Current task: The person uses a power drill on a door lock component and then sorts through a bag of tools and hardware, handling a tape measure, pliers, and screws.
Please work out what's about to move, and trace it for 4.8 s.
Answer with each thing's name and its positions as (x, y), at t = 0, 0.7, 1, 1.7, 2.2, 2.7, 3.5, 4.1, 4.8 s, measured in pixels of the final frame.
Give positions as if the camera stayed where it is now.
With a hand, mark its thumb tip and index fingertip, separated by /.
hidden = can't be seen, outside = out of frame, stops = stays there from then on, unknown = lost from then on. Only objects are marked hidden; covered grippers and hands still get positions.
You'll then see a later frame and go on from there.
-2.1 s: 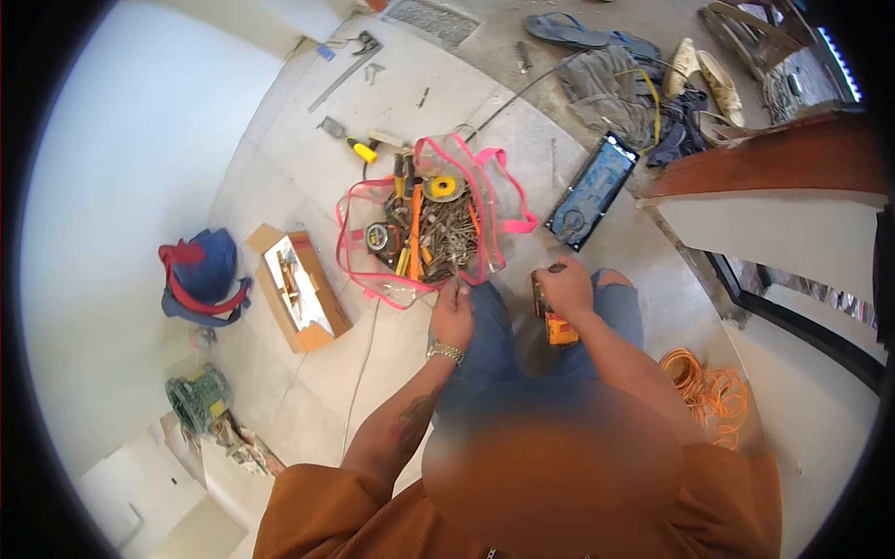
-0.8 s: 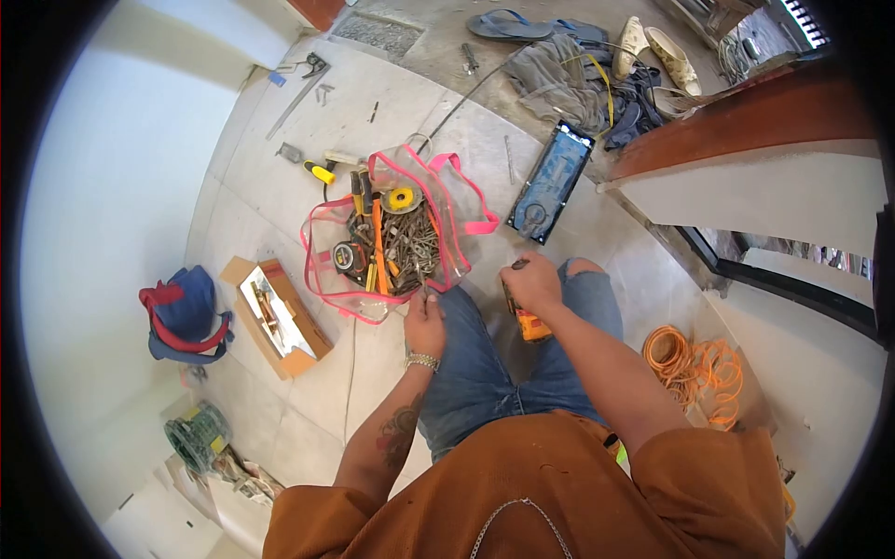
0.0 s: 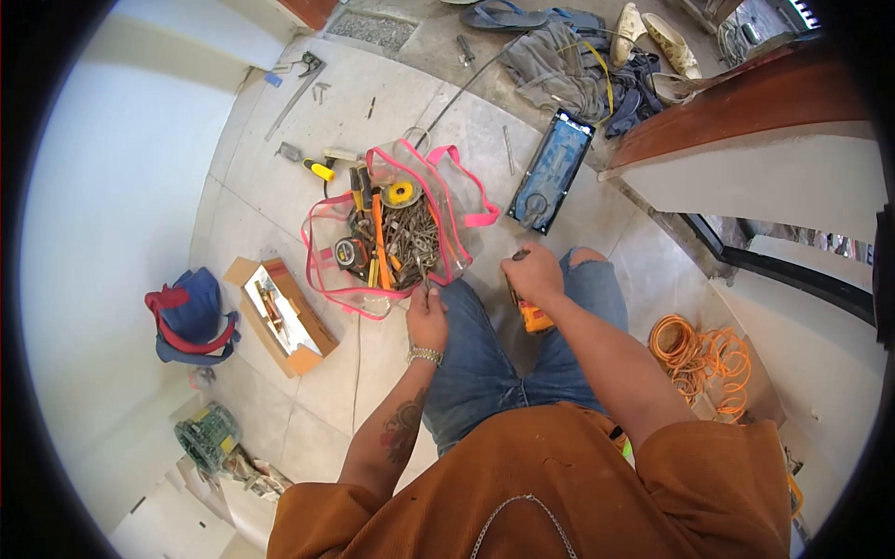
left hand: (432, 289)/(436, 297) (432, 287)/(436, 296) (432, 288)/(436, 295) (421, 280)/(428, 287) (543, 203)/(545, 207) (462, 276)/(466, 273) (446, 281)/(450, 279) stops

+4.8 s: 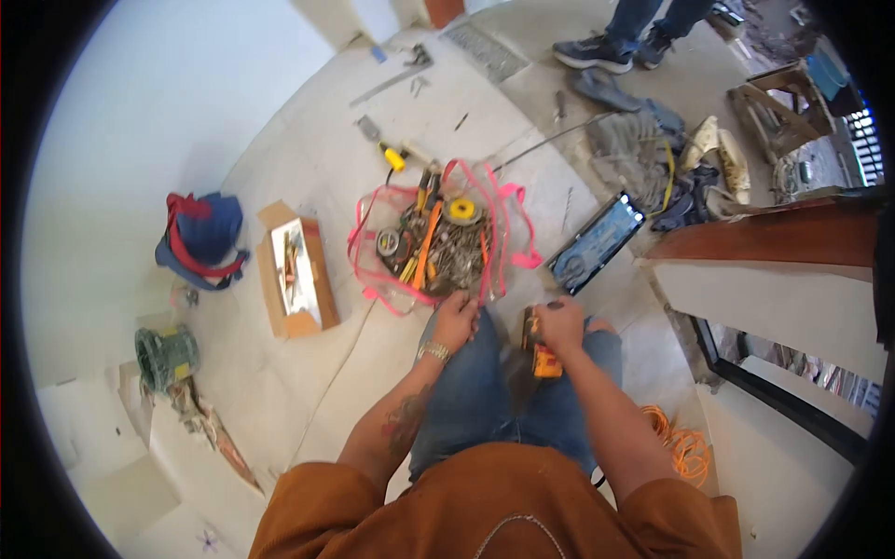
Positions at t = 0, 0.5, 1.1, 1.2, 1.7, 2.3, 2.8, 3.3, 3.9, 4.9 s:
left hand: (475, 301)/(476, 307) (474, 301)/(473, 310) (475, 302)/(472, 310) (475, 301)/(472, 310) (475, 300)/(472, 308) (474, 299)/(476, 302) (471, 296)/(474, 299) (452, 281)/(455, 284) (467, 286)/(463, 284) (476, 258)/(478, 250)

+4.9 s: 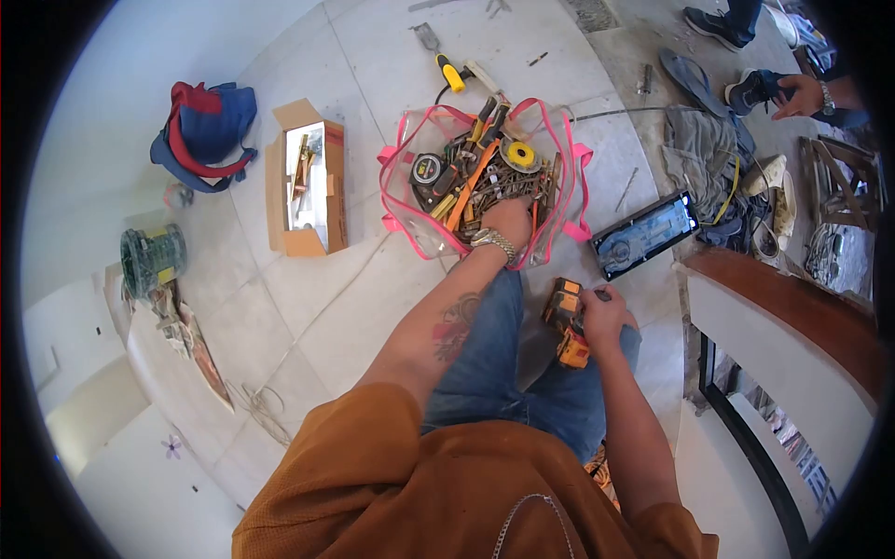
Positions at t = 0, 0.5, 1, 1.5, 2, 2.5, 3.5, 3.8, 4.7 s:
left hand: (525, 214)/(528, 205) (530, 225)/(532, 212) (524, 235)/(527, 209) (504, 296)/(485, 268) (516, 279)/(468, 256) (515, 275)/(475, 253) stops
right hand: (584, 294)/(586, 298) (584, 294)/(586, 298) (582, 294)/(584, 299) (610, 313)/(619, 307) (609, 337)/(640, 352) (613, 330)/(642, 345) stops

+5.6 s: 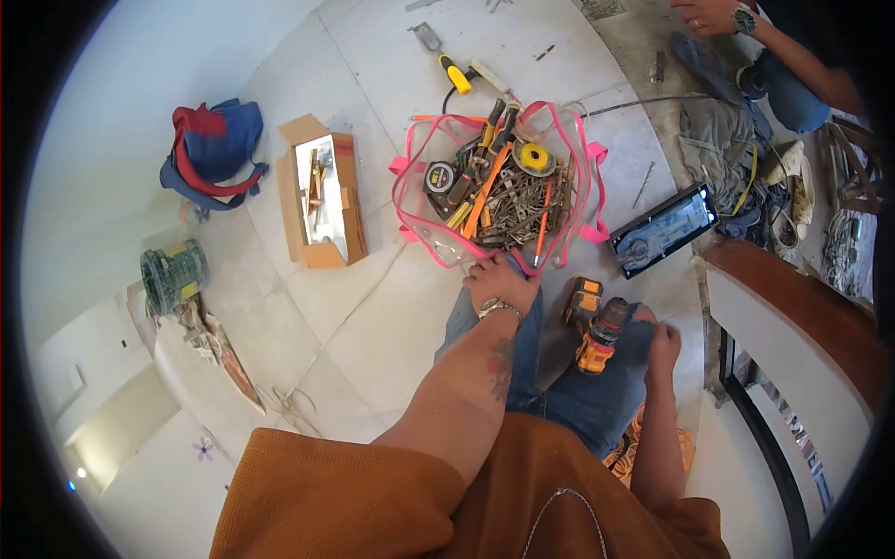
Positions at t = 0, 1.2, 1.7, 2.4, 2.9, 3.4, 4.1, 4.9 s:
orange pencil: (543, 228) (530, 223) (526, 203) stops
right hand: (650, 321)/(661, 327) (547, 176)/(540, 184) (538, 197)/(538, 200) (558, 187)/(569, 171) (589, 155)/(604, 117) (556, 143)/(551, 141) (535, 159)/(583, 166) (467, 160)/(531, 164)

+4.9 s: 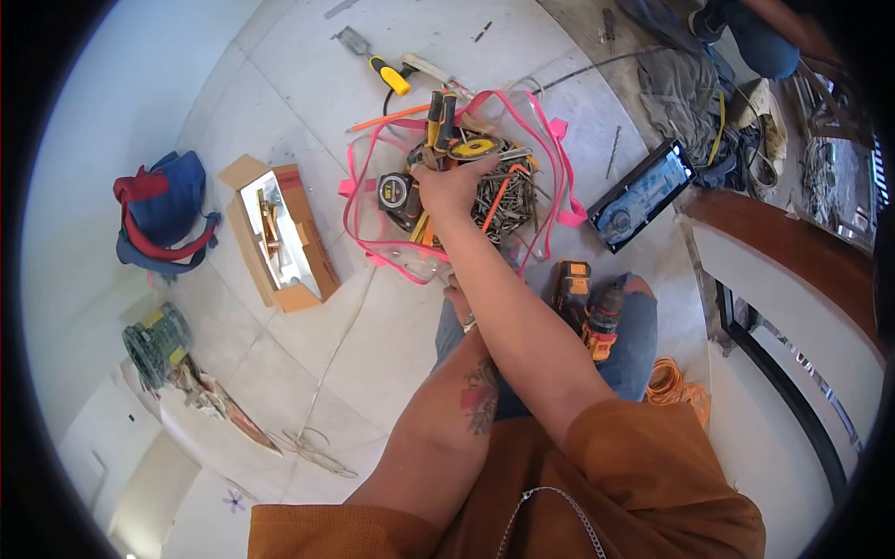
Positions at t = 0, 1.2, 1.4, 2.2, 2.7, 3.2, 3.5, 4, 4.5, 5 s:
long rusty iron chisel: hidden (465, 205) (461, 212) (446, 156) (440, 201) (440, 201) (440, 201) (431, 181) (416, 167) (415, 168)
right hand: (419, 169)/(490, 156) (488, 200)/(493, 186) (485, 185)/(524, 170) (416, 192)/(453, 196) (431, 211)/(426, 210) (480, 189)/(521, 182) (475, 177)/(521, 185) (425, 183)/(462, 184) (377, 194)/(447, 185) (371, 197)/(444, 186)

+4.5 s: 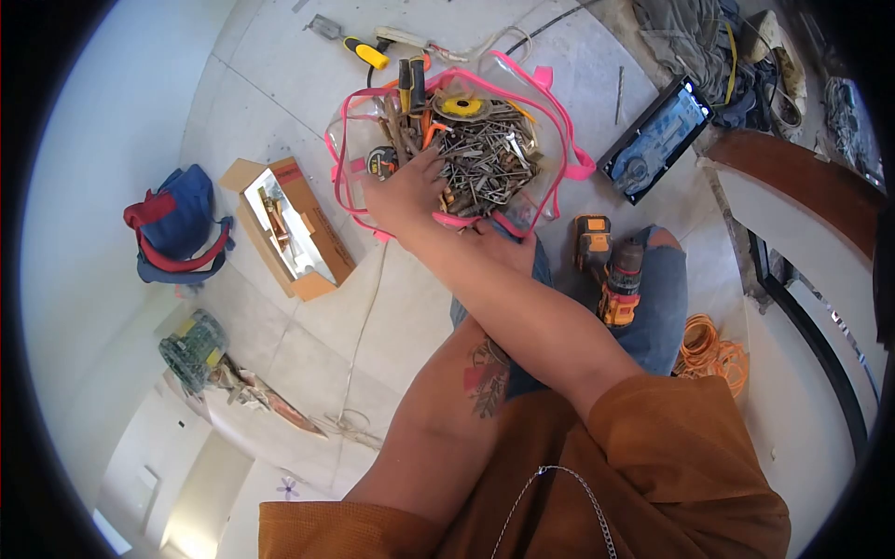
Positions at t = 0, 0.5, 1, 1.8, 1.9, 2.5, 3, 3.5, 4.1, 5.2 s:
black tape measure: (382, 164) (382, 164) (382, 164) (382, 164) (382, 164) (382, 164) (382, 164) (362, 171) (338, 189) (338, 189)
pliers with yellow and black handles: (411, 91) (411, 91) (411, 91) (411, 91) (411, 91) (411, 91) (411, 91) (411, 91) (411, 91) (489, 115)
long rusty iron chisel: (397, 140) (399, 141) (416, 160) (416, 160) (416, 160) (416, 160) (416, 160) (431, 203) (491, 113) hidden
small shiny metal piece: (519, 145) (519, 145) (519, 145) (506, 145) (507, 144) (507, 160) hidden hidden hidden hidden
left hand: (526, 236)/(477, 227) (525, 235)/(477, 227) (518, 242)/(477, 233) (523, 237)/(477, 230) (524, 236)/(477, 230) (407, 261)/(403, 257) (363, 180)/(334, 180) stops
right hand: (364, 173)/(438, 152) (358, 178)/(435, 153) (459, 161)/(466, 140) (506, 129)/(500, 127) (509, 126)/(501, 123) (501, 171)/(500, 161) (444, 166)/(430, 145) (379, 182)/(366, 159) (479, 198)/(465, 173) (452, 196)/(443, 181)

